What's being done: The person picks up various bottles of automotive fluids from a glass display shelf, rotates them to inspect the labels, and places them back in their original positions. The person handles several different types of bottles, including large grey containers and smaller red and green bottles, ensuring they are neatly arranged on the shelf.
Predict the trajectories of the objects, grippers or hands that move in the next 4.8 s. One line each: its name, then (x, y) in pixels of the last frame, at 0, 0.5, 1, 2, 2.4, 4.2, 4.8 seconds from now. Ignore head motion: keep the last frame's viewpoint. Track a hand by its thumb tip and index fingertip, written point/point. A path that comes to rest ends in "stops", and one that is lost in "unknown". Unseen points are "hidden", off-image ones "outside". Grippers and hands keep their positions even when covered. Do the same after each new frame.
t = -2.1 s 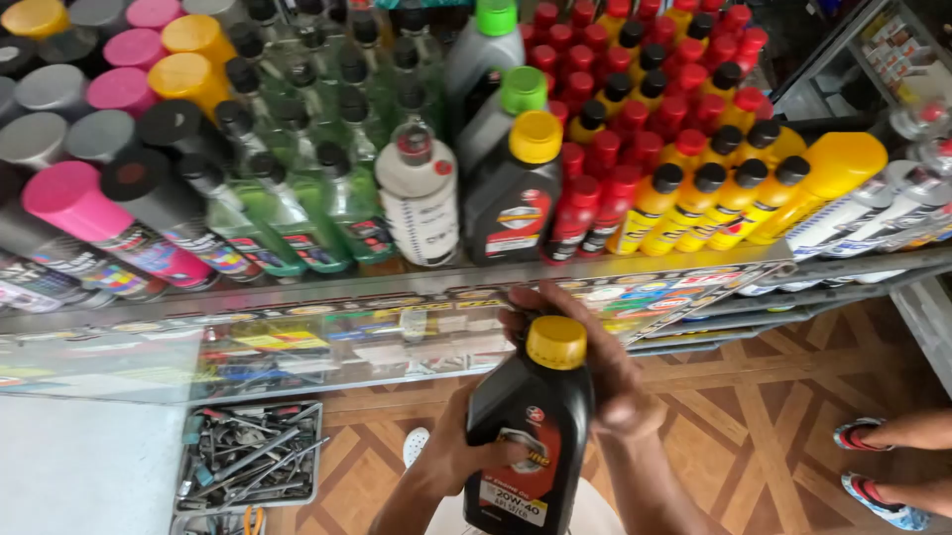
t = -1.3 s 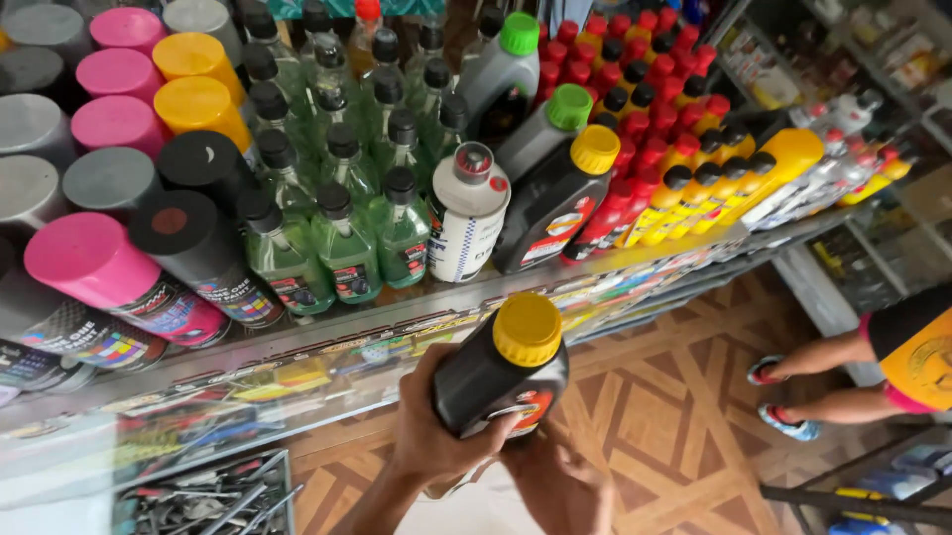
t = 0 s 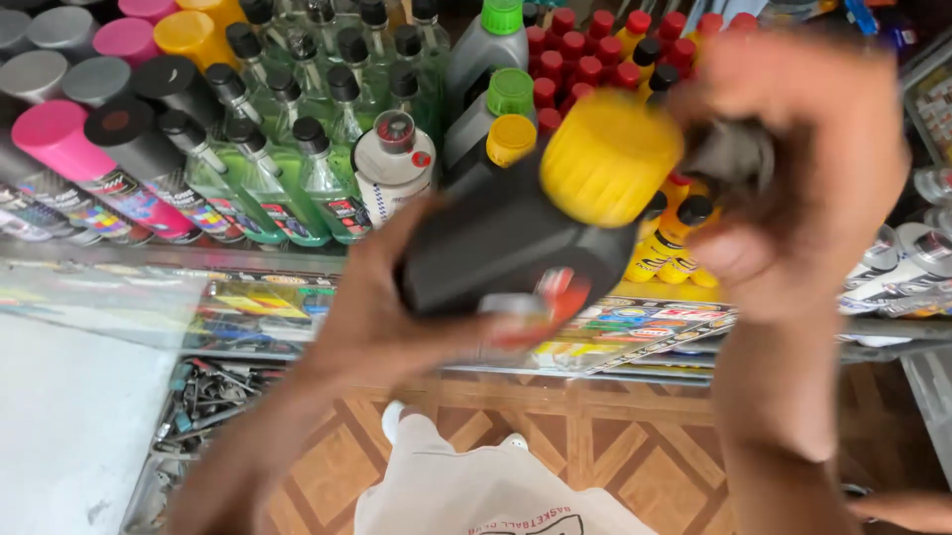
black oil bottle with yellow cap: (528, 238) outside outside (480, 89) (478, 80) stops
grey oil bottle with green cap: (485, 53) (485, 53) (485, 53) (485, 53) (486, 36) hidden (798, 245)
small dark cleaning rag: (729, 156) hidden hidden hidden (515, 9) hidden hidden
left hand: (511, 342)/(503, 214) outside (465, 18)/outside (456, 114)/(449, 86) (480, 104)/outside (505, 211)/(521, 60) (490, 224)/(524, 52)

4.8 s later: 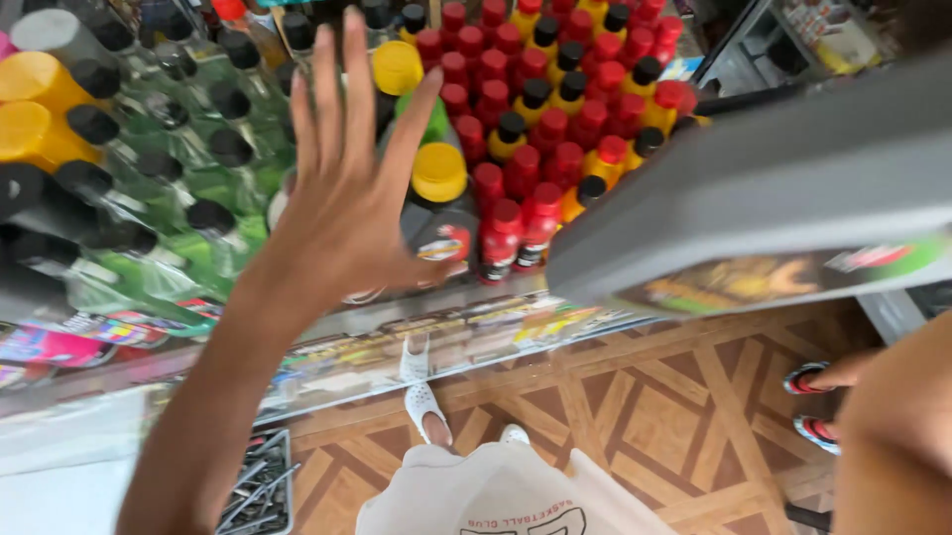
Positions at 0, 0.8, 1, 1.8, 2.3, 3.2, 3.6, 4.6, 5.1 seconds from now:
grey oil bottle with green cap: (759, 215) (572, 422) (579, 444) (425, 437) (380, 489) (392, 458) (481, 448) (541, 392) (511, 380)
small dark cleaning rag: hidden (601, 415) (563, 435) (432, 503) (363, 524) (434, 504) hidden hidden hidden
left hand: (446, 262)/(439, 74) (572, 470)/(558, 413) (568, 472)/(557, 415) (385, 465)/(413, 423) (337, 501)/(382, 472) (382, 496)/(390, 431) (479, 463)/(456, 418) (534, 444)/(513, 377) (511, 409)/(485, 359)
right hand: (884, 327)/(887, 212) (569, 518)/(584, 427) (590, 459)/(612, 354) outside/(410, 531) outside outside/(430, 509) (461, 471)/(498, 347) (566, 489)/(606, 386) (514, 464)/(574, 374)

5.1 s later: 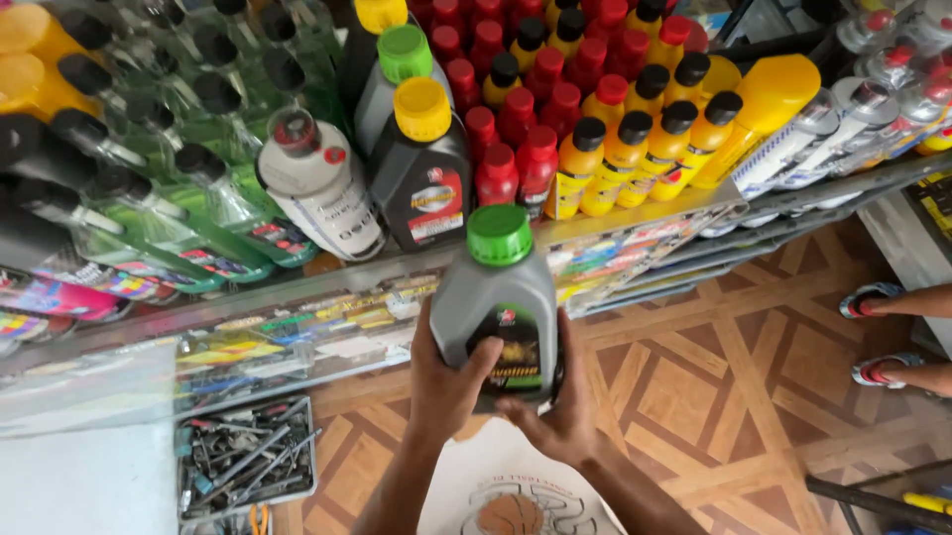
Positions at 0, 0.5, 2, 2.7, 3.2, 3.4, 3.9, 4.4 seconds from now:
grey oil bottle with green cap: (497, 320) (443, 338) (531, 332) (498, 344) (525, 356) (527, 321) (485, 324) (471, 332)
small dark cleaning rag: hidden (520, 367) hidden (538, 252) (574, 400) (579, 375) (570, 375) (561, 374)
left hand: (495, 345)/(470, 297) (426, 356)/(419, 325) (549, 393)/(522, 272) (481, 381)/(516, 345) (509, 440)/(516, 313) (560, 393)/(488, 285) (514, 370)/(478, 323) (489, 372)/(464, 321)
right hand: (502, 402)/(562, 314) (479, 421)/(523, 328) (563, 385)/(586, 230) (501, 430)/(520, 300) (524, 465)/(569, 339) (549, 373)/(588, 317) (467, 380)/(524, 236) (512, 421)/(559, 328)

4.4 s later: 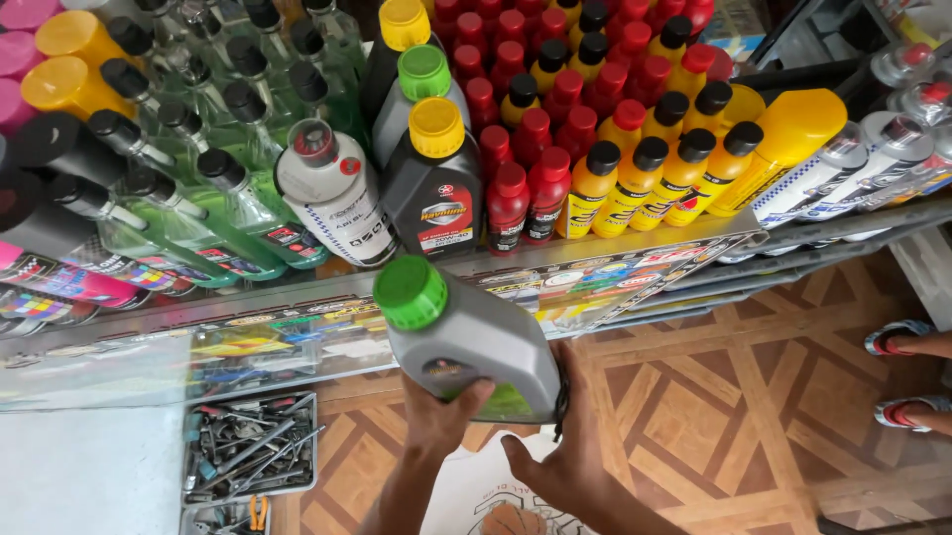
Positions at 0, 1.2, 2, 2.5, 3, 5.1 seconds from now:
grey oil bottle with green cap: (473, 349) (496, 354) (452, 367) (482, 338) (495, 360) outside
left hand: (488, 391)/(467, 338) (592, 433)/(461, 338) (445, 450)/(458, 370) (499, 385)/(472, 338) (498, 407)/(479, 345) (52, 70)/outside
right hand: (509, 441)/(562, 351) (530, 414)/(561, 357) (486, 493)/(521, 360) (483, 431)/(568, 338) (488, 387)/(531, 263) unknown

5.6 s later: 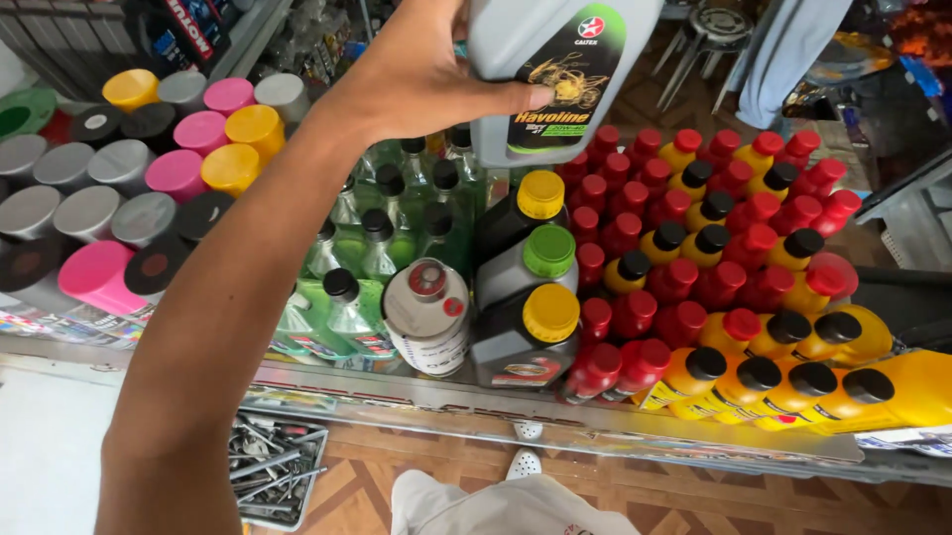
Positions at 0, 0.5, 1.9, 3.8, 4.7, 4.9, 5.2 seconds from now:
grey oil bottle with green cap: (558, 74) (528, 95) (522, 147) (538, 145) stops
clear bottle of green fluid with black cap: (466, 166) hidden hidden outside outside outside outside
small dark cleaning rag: hidden hidden (559, 106) hidden outside outside outside
left hand: (528, 106)/outside (507, 141)/(508, 36) (482, 177)/(510, 128) (539, 364)/(524, 273) outside outside/(771, 528) outside/(754, 515)

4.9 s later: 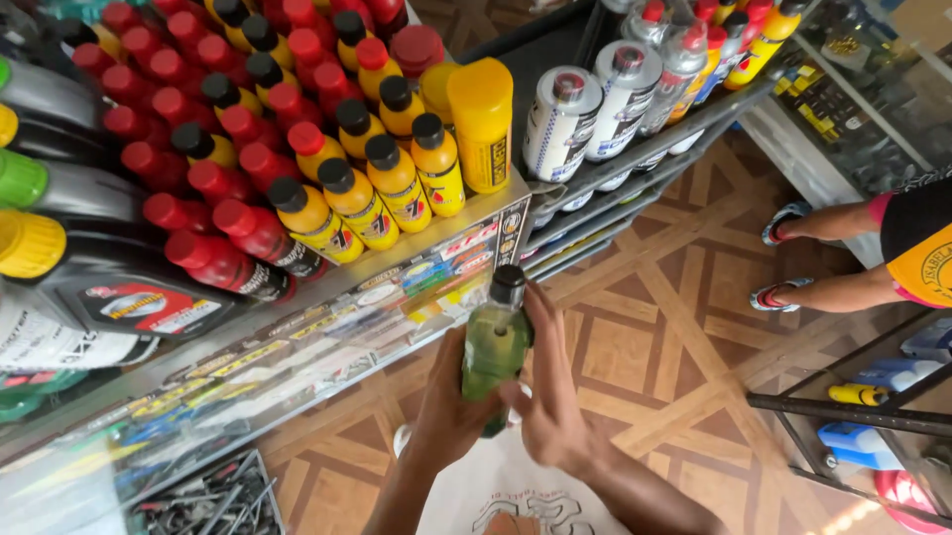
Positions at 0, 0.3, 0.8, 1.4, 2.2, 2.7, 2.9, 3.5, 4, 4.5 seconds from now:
clear bottle of green fluid with black cap: (495, 349) (466, 331) (415, 333) (364, 375) (325, 365) (358, 386) (360, 395) (376, 376) (342, 376) (385, 385)
small dark cleaning rag: (500, 354) (490, 352) (436, 323) hidden hidden hidden hidden hidden hidden hidden
left hand: (505, 386)/(486, 327) (466, 361)/(473, 324) (410, 358)/(433, 313) (382, 402)/(363, 333) (336, 417)/(330, 336) (352, 407)/(351, 342) (351, 406)/(352, 343) (375, 378)/(392, 332) (348, 392)/(330, 331) (387, 401)/(383, 337)
right hand: (504, 382)/(514, 292) (481, 465)/(489, 374) (406, 426)/(418, 321) (350, 415)/(379, 311) (348, 503)/(351, 407) (354, 456)/(379, 331) (342, 430)/(343, 312) (364, 435)/(394, 307) (379, 520)/(390, 445) (379, 457)/(390, 334)

